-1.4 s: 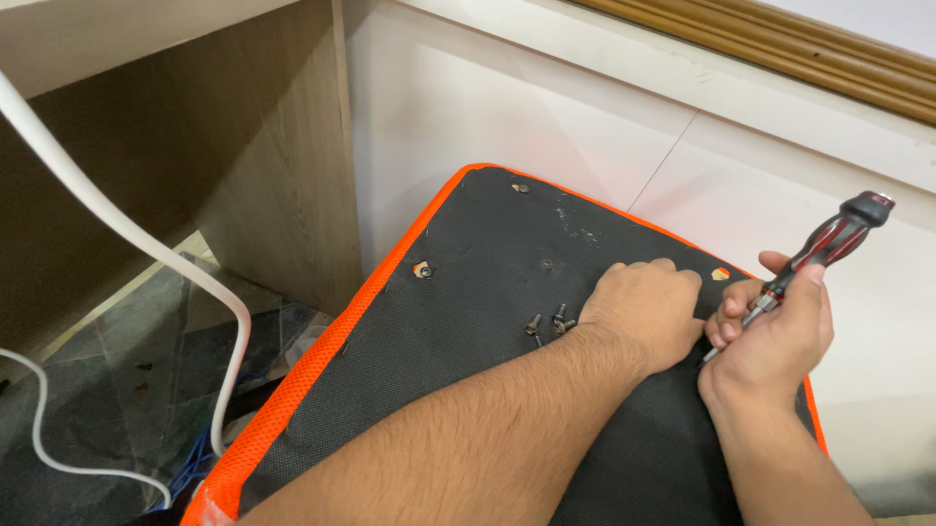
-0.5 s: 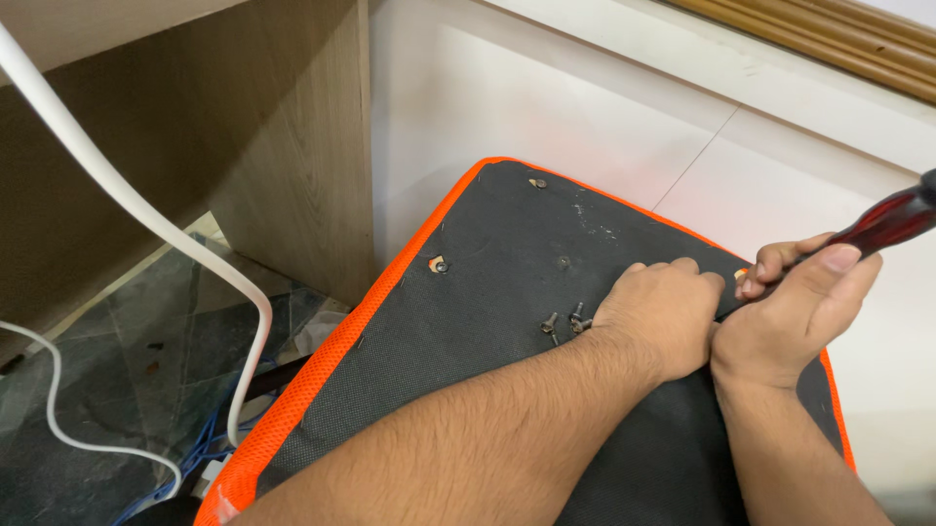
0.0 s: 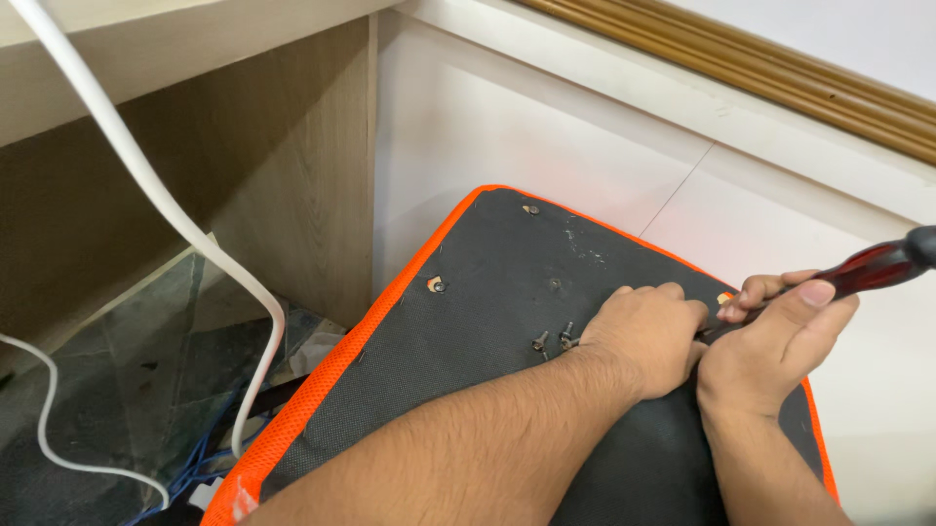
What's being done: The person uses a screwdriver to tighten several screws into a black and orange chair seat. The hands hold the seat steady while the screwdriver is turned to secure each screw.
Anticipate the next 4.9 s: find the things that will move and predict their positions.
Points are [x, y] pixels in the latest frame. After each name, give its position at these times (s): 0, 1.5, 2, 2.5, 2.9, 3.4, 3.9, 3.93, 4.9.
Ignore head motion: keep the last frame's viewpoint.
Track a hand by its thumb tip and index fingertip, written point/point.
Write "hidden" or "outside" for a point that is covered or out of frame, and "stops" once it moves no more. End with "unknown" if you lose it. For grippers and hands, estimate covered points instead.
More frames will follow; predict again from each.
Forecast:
red and black screwdriver: [831, 282] [754, 320] [744, 305] [746, 311] [745, 301] [741, 297] [756, 303] [757, 303] [744, 303]
left hand: [707, 353]/[690, 332] [627, 397]/[629, 373] [668, 352]/[666, 360] [668, 358]/[663, 360] [682, 355]/[676, 360] [676, 353]/[663, 360] [684, 358]/[676, 364] [683, 357]/[675, 362] [682, 367]/[670, 361]
right hand: [827, 289]/[784, 289] [704, 333]/[699, 325] [685, 329]/[678, 317] [685, 325]/[684, 314] [690, 324]/[688, 312] [690, 326]/[670, 323] [698, 322]/[676, 318] [697, 324]/[678, 319] [690, 330]/[680, 317]

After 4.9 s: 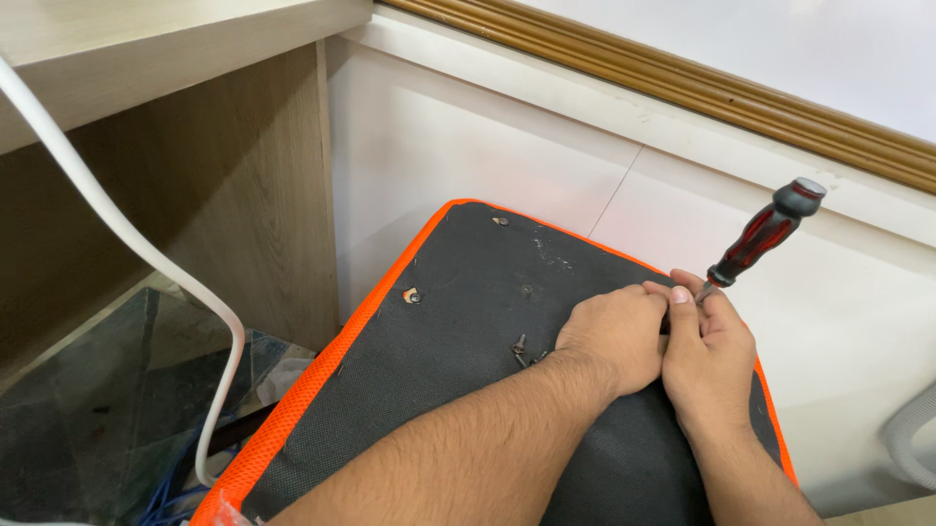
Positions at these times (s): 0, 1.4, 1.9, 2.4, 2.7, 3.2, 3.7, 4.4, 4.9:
red and black screwdriver: [740, 257] [778, 280] [793, 286] [735, 251] [729, 245] [753, 254] [740, 252] [731, 251] [769, 256]
right hand: [678, 291]/[668, 276] [686, 292]/[685, 278] [689, 294]/[692, 307] [671, 297]/[683, 309] [673, 302]/[679, 294] [682, 300]/[691, 287] [682, 300]/[688, 279] [686, 301]/[690, 290] [718, 299]/[720, 287]

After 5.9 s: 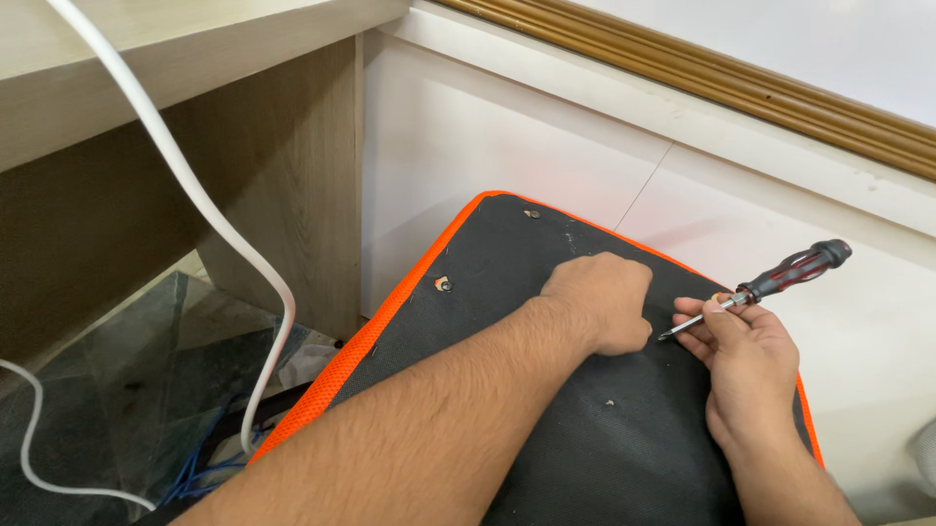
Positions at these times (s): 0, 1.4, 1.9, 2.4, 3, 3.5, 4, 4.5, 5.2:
red and black screwdriver: [760, 286] [773, 295] [707, 269] [704, 270] [704, 270] [703, 270] [703, 251] [663, 208] [635, 196]
small dark screw: hidden [610, 273] hidden hidden hidden hidden [584, 278] [569, 275] hidden
left hand: [629, 330]/[624, 306] [604, 282]/[608, 264] [569, 271]/[573, 257] [559, 245]/[545, 256] [584, 273]/[565, 272] [578, 277]/[570, 277] [581, 283]/[567, 279] [573, 287]/[572, 276] [574, 286]/[572, 275]
right hand: [714, 301]/[713, 300] [694, 293]/[708, 286] [648, 257]/[644, 255] [653, 262]/[652, 259] [652, 261]/[651, 260] [653, 262]/[652, 261] [643, 254]/[648, 247] [610, 234]/[616, 225] [591, 235]/[594, 240]

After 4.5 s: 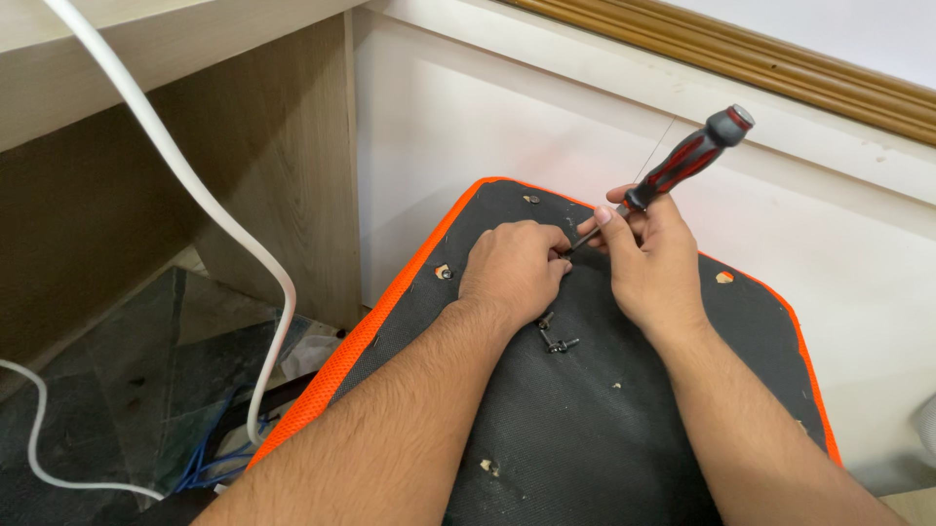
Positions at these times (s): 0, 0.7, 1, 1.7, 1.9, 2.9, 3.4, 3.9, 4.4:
red and black screwdriver: [658, 181] [630, 169] [647, 186] [602, 161] [613, 167] [637, 185] [641, 187] [629, 182] [629, 183]
left hand: [567, 265]/[566, 254] [569, 265]/[566, 253] [569, 261]/[571, 250] [575, 261]/[566, 257] [577, 260]/[567, 254] [578, 262]/[565, 269] stops
right hand: [605, 210]/[610, 200] [585, 211]/[588, 216] [590, 222]/[575, 217] [576, 221]/[575, 217] [577, 220]/[582, 224] [579, 224]/[583, 235] [586, 224]/[582, 240] [587, 226]/[573, 223] [585, 231]/[586, 242]

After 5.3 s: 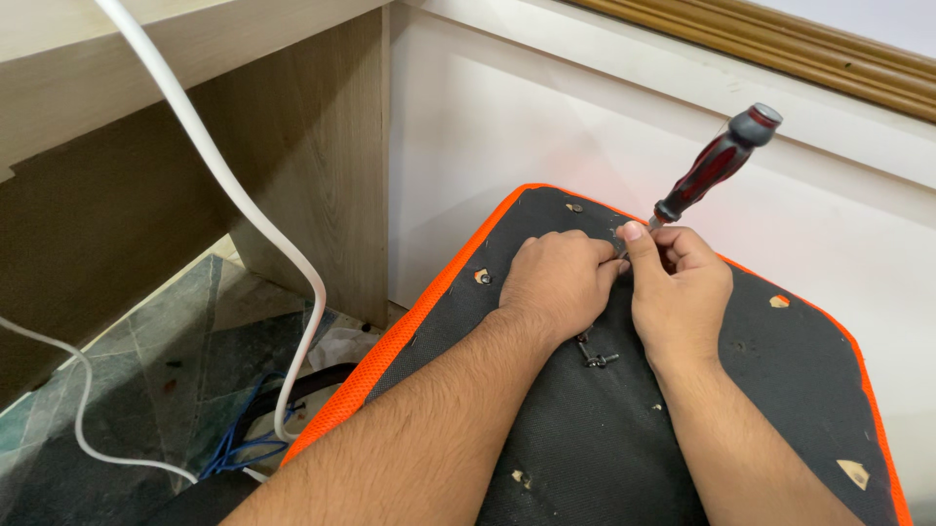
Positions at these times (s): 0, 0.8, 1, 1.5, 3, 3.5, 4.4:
left hand: [621, 263]/[604, 279] [623, 260]/[605, 275] [619, 261]/[609, 266] stops
right hand: [632, 227]/[630, 238] [627, 230]/[619, 225] [623, 230]/[631, 245] [630, 229]/[633, 242] [630, 225]/[626, 219] [633, 225]/[637, 231] [628, 227]/[630, 235]

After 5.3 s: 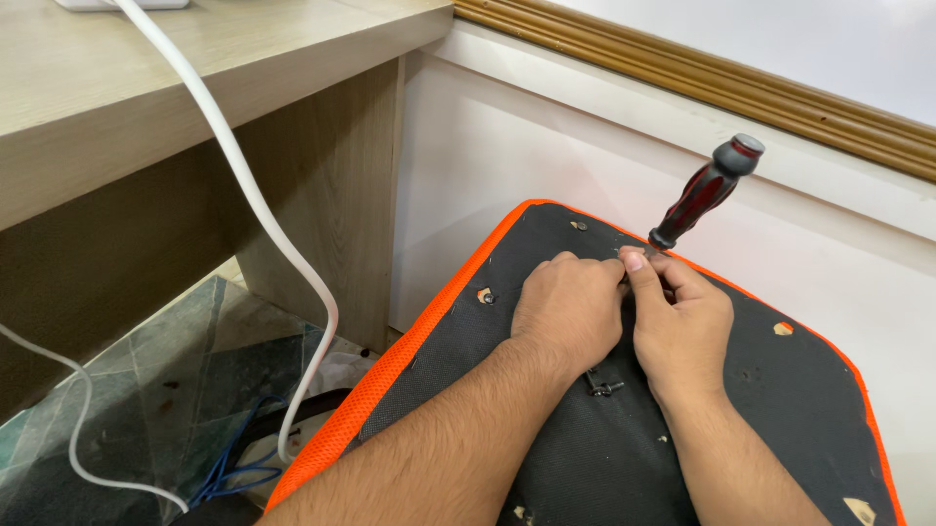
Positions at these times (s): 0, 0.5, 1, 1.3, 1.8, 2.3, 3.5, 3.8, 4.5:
red and black screwdriver: [682, 215] [697, 225] [684, 213] [682, 215] [684, 229] [686, 234] [692, 238] [685, 235] [679, 230]
left hand: [623, 285]/[612, 290] [629, 288]/[615, 290] [630, 295]/[615, 292] [637, 287]/[628, 283] [632, 290]/[633, 285] [638, 289]/[638, 281] [640, 290]/[631, 299] [637, 290]/[629, 303] [632, 293]/[624, 302]
right hand: [633, 256]/[625, 254] [636, 258]/[634, 273] [665, 233]/[669, 225] [654, 232]/[667, 226] [642, 240]/[655, 238] [650, 245]/[642, 234] [656, 248]/[657, 239] [646, 249]/[648, 243] [644, 249]/[645, 245]

